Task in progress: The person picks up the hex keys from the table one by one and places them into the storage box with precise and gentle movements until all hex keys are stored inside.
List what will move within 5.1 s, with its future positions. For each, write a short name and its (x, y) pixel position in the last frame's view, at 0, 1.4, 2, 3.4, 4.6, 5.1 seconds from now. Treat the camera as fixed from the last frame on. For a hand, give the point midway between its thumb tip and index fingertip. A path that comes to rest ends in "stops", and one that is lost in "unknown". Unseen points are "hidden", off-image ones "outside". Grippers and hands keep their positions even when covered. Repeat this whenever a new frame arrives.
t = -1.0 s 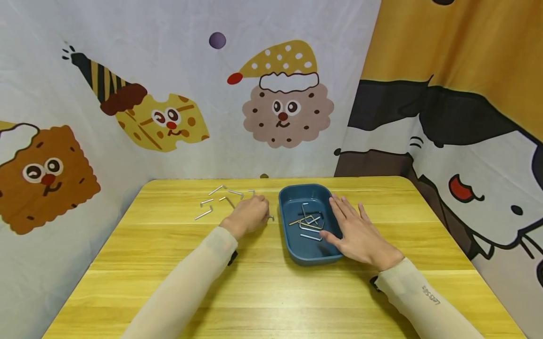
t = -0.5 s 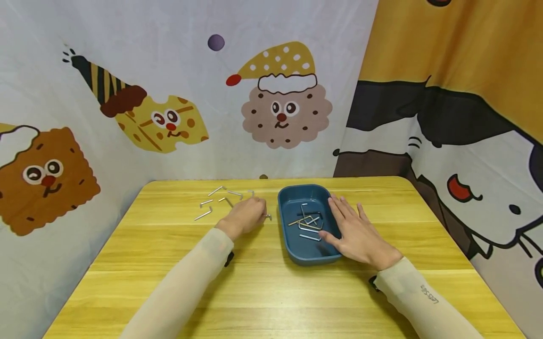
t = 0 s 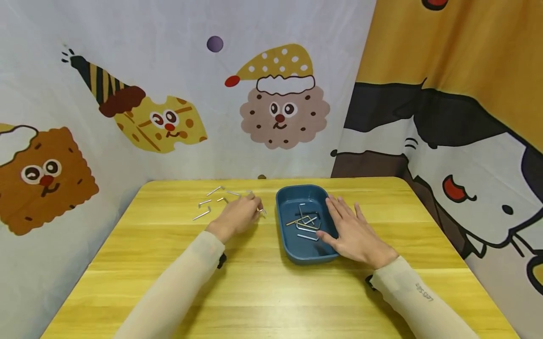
small silver hex key: (261, 211) (284, 208) (289, 209) hidden hidden hidden
left hand: (261, 211) (283, 209) (288, 210) (311, 209) (257, 206) (223, 209)

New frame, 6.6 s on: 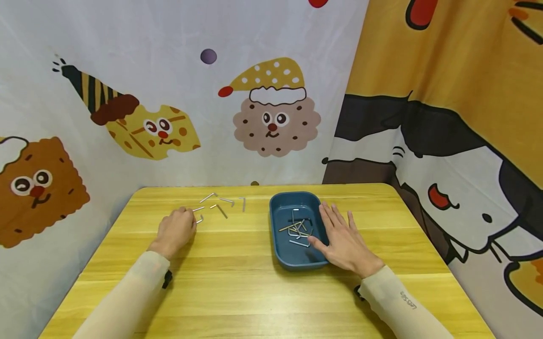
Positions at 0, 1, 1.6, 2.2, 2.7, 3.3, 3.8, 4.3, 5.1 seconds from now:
long silver hex key: (199, 221) (199, 221) (204, 215) (217, 212) (236, 207) (261, 204) (283, 201) (297, 203) (305, 202)
left hand: (192, 223) (194, 222) (201, 218) (214, 216) (234, 211) (259, 206) (280, 205) (295, 206) (304, 207)

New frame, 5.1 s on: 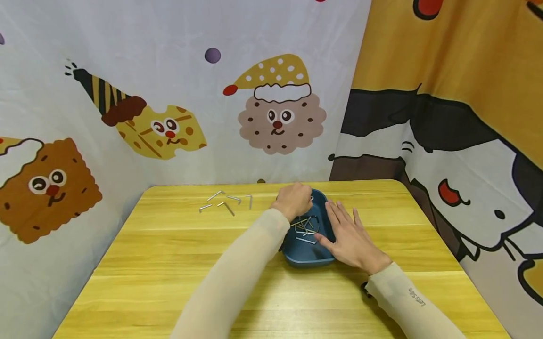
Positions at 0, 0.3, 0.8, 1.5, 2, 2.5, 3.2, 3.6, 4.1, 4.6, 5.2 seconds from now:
long silver hex key: (311, 200) (311, 202) (309, 206) (308, 211) stops
left hand: (310, 205) (312, 206) (314, 206) (306, 202) (278, 197) (239, 201) (227, 206) (226, 209) (225, 214) (225, 209) (227, 208)

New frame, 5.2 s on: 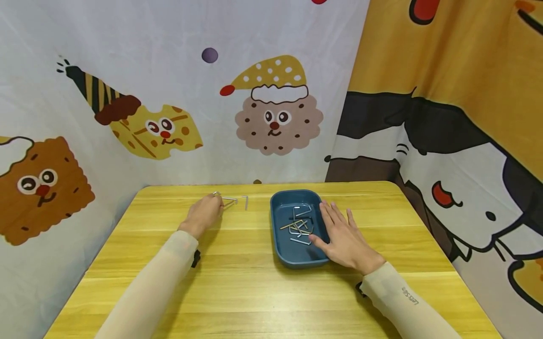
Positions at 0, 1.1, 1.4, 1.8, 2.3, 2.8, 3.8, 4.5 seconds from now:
brass-colored hex key: (228, 203) (238, 202) (244, 199) (260, 193) (291, 184) (308, 191) hidden (301, 215)
left hand: (222, 209) (234, 205) (240, 203) (255, 196) (281, 190) (306, 193) (314, 200) (299, 196)

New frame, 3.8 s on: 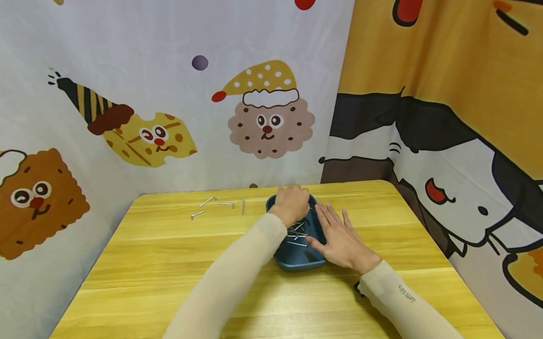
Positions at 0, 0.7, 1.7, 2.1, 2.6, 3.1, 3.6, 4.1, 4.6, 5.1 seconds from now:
short silver hex key: (197, 214) (197, 214) (197, 214) (197, 214) (197, 214) (201, 216) (202, 217) (212, 206) (232, 200) (258, 196)
left hand: (309, 201) (294, 198) (213, 214) (205, 215) (200, 214) (199, 218) (198, 214) (210, 209) (229, 202) (255, 198)

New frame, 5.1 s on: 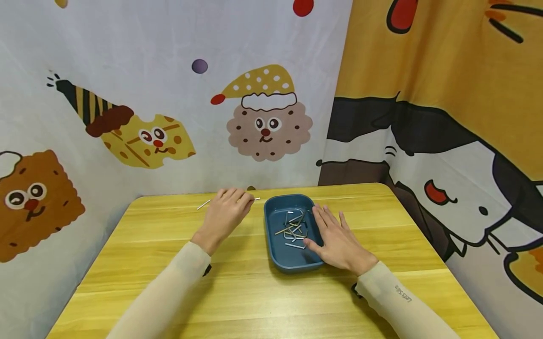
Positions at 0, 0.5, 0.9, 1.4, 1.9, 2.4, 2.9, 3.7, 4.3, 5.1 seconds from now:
short silver hex key: (256, 199) (278, 193) (288, 193) (293, 194) (299, 202) hidden hidden hidden hidden hidden
left hand: (254, 200) (275, 196) (285, 195) (294, 194) (297, 201) (300, 215) (302, 219) (283, 214) (251, 214) (216, 206)

